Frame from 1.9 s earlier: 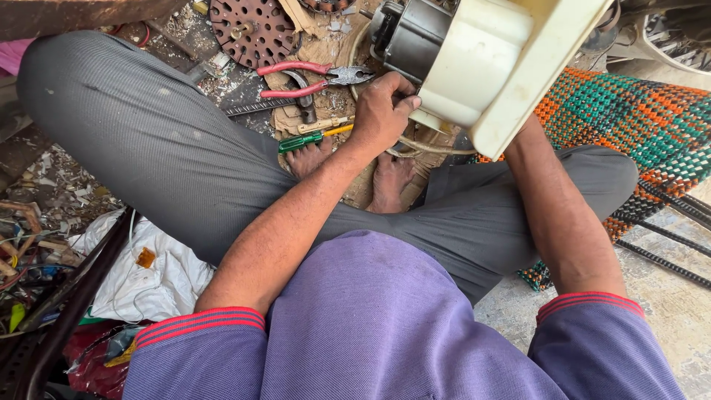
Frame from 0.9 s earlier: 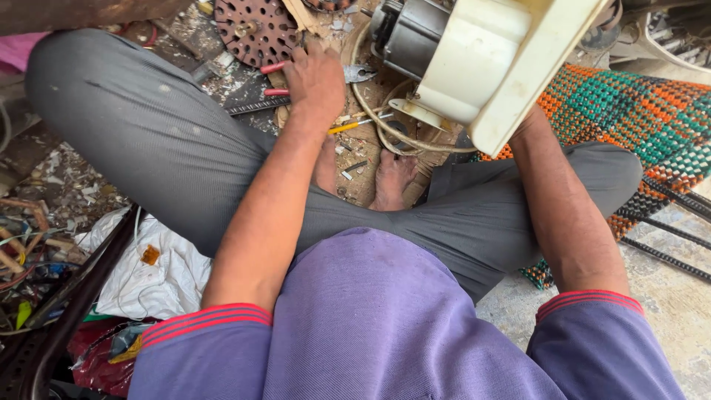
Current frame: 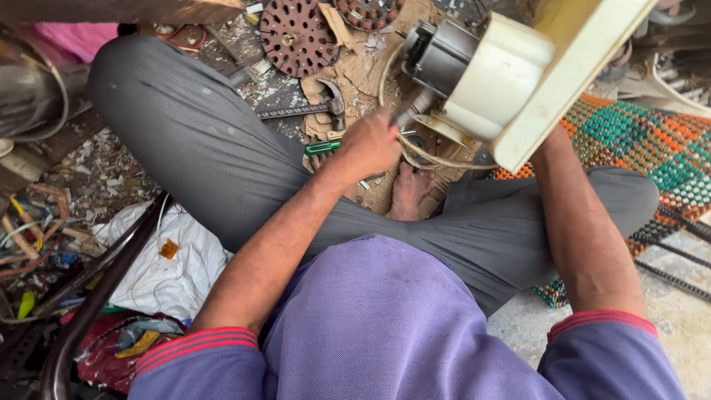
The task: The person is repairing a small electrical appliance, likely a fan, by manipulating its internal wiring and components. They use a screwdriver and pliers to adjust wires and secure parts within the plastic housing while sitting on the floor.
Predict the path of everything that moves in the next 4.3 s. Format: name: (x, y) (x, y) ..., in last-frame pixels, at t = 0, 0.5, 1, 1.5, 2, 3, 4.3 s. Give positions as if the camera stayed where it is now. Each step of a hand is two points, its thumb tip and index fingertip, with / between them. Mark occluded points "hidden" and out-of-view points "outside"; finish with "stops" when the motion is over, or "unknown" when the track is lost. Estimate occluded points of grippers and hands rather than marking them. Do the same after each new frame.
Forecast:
cream plastic appliance housing with motor: (522, 76) (523, 81) (531, 77) (539, 82) (544, 68) (589, 68) (579, 77)
red-handled pliers: (407, 114) (412, 117) (473, 91) (602, 158) outside (556, 126) (538, 121)
left hand: (391, 139)/(387, 135) (393, 132)/(394, 129) (476, 123)/(462, 102) (563, 154)/(537, 71) (514, 127)/(528, 21) (542, 123)/(557, 12) (535, 119)/(554, 22)
right hand: (513, 77)/(490, 71) (510, 77)/(487, 71) (608, 108)/(599, 112) (539, 212)/(550, 219) (616, 239)/(638, 196) (522, 144)/(535, 130) (505, 144)/(502, 133)

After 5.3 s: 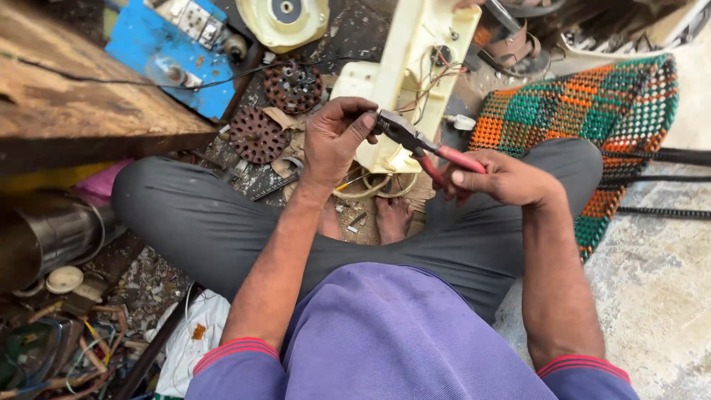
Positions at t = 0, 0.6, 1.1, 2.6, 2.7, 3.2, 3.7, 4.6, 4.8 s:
cream plastic appliance housing with motor: (405, 83) (405, 83) (405, 83) (414, 77) (414, 77) (427, 66) (403, 74) (392, 74) (382, 71)
red-handled pliers: (424, 149) (406, 178) (393, 195) (425, 197) (419, 198) (389, 205) stops
left hand: (372, 119)/(373, 105) (297, 132)/(300, 123) (210, 98)/(194, 97) (334, 48)/(333, 48) (337, 49)/(334, 49) (351, 50)/(350, 48) (357, 91)/(353, 69) (371, 85)/(361, 60) (364, 76)/(344, 37)
right hand: (455, 179)/(438, 179) (431, 220)/(410, 206) (423, 226)/(405, 210) (397, 210)/(400, 201) (389, 192)/(396, 191) (395, 108)/(420, 83) (417, 101)/(414, 85) stops

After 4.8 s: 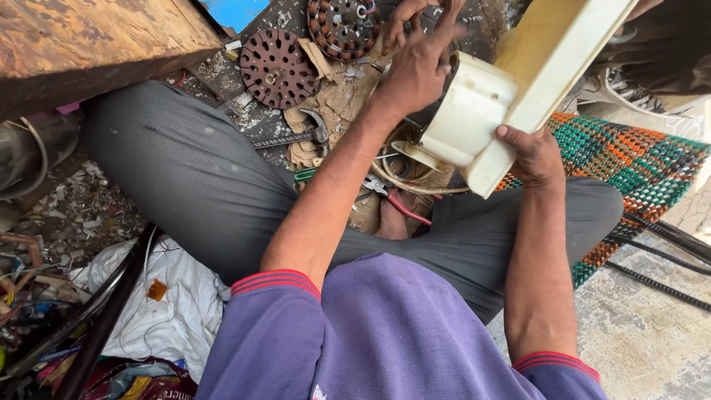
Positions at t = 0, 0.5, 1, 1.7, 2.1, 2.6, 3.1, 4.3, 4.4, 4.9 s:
cream plastic appliance housing with motor: (505, 98) (506, 113) (502, 124) (502, 124) (502, 124) (507, 101) (515, 94) (509, 105) stops
red-handled pliers: (394, 200) (394, 200) (394, 200) (405, 164) (400, 111) (426, 113) (431, 109) (434, 108) (431, 106) (412, 113)
left hand: (448, 64)/(457, 6) (367, 179)/(364, 179) (358, 160)/(357, 159) (394, 108)/(379, 98) (406, 138)/(402, 124) (414, 150)/(421, 134) (411, 160)/(414, 143) (419, 153)/(420, 139) (417, 167)/(416, 164) (407, 162)/(399, 157)
right hand: (499, 131)/(500, 101) (496, 128)/(494, 105) (421, 218)/(424, 219) (412, 185)/(407, 183) (390, 200)/(388, 180) (512, 135)/(525, 117) (511, 127)/(505, 120) (508, 127)/(501, 125) (505, 127)/(503, 124) (504, 132)/(507, 126)

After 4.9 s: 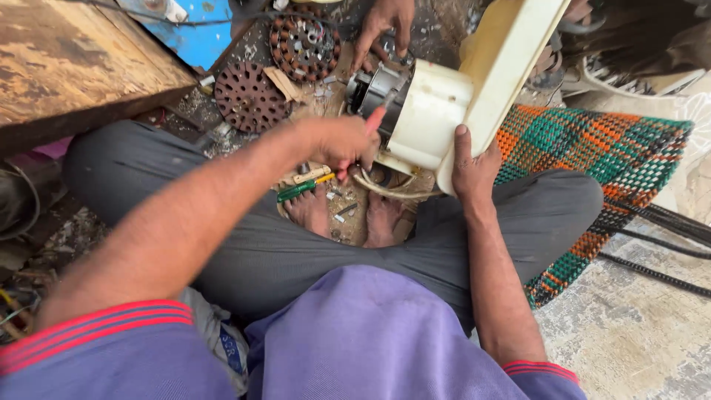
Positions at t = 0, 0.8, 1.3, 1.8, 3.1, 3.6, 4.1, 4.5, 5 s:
cream plastic appliance housing with motor: (464, 100) (449, 117) stops
red-handled pliers: (375, 120) (320, 81) (287, 60) (308, 80) (230, 45) (234, 51) (241, 50) (237, 46) outside
green-handled screwdriver with yellow shaft: (309, 184) (309, 184) (338, 157) (309, 198) stops
long screwdriver with pale yellow handle: (313, 173) (313, 173) (313, 173) (313, 173) (414, 7) (397, 9) (405, 8) outside (381, 7)
left hand: (375, 167)/(367, 163) (329, 117)/(314, 91) (304, 97)/(286, 84) (303, 123)/(293, 100) (267, 87)/(218, 37) (269, 86)/(220, 37) (272, 86)/(219, 36) (270, 85)/(215, 27) (250, 36)/outside
right hand: (463, 129)/(468, 124) (322, 202)/(319, 194) (345, 180)/(341, 162) (324, 184)/(325, 176) outside/(388, 13) outside/(358, 10) outside/(378, 8) outside (358, 2)/(364, 7)

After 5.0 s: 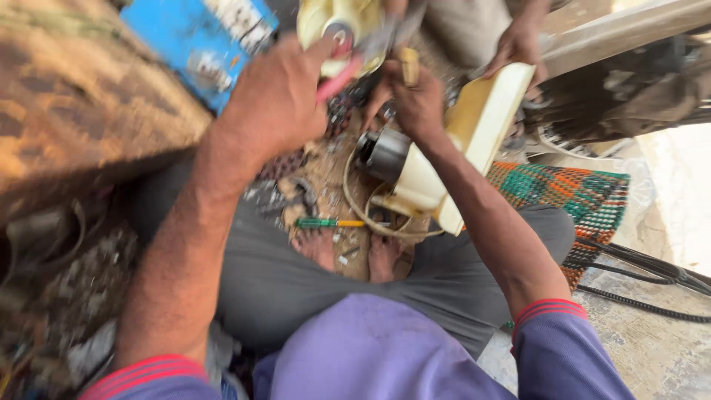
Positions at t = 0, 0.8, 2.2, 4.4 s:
red-handled pliers: (358, 58) (310, 65) hidden (307, 72)
long screwdriver with pale yellow handle: (410, 72) (449, 53) (458, 52) (378, 70)
left hand: (331, 82)/(336, 48) (314, 106)/(295, 47) (259, 50)/(238, 54) (316, 98)/(300, 69)
right hand: (393, 67)/(395, 72) (430, 42)/(422, 50) (433, 46)/(429, 60) (361, 59)/(371, 65)

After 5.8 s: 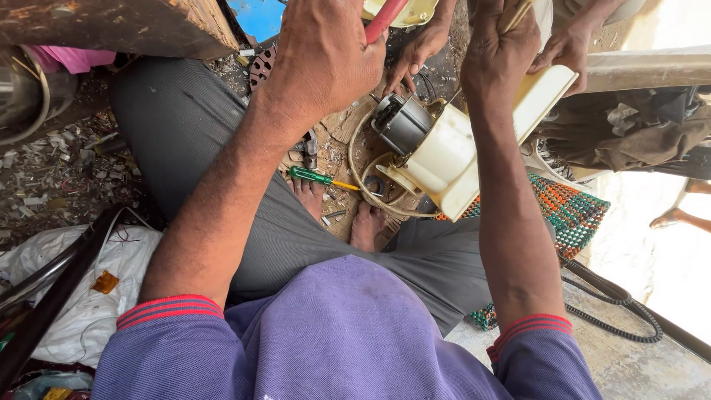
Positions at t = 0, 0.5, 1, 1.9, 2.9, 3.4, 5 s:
red-handled pliers: (383, 17) hidden hidden (384, 13) outside (394, 22) hidden
long screwdriver with pale yellow handle: (509, 22) (511, 17) (510, 14) (505, 21) (540, 24) (544, 28) (549, 27)
right hand: outside/(480, 14) outside/(485, 11) outside outside/(481, 4) outside/(517, 32) (534, 1)/(526, 17) outside/(521, 18)

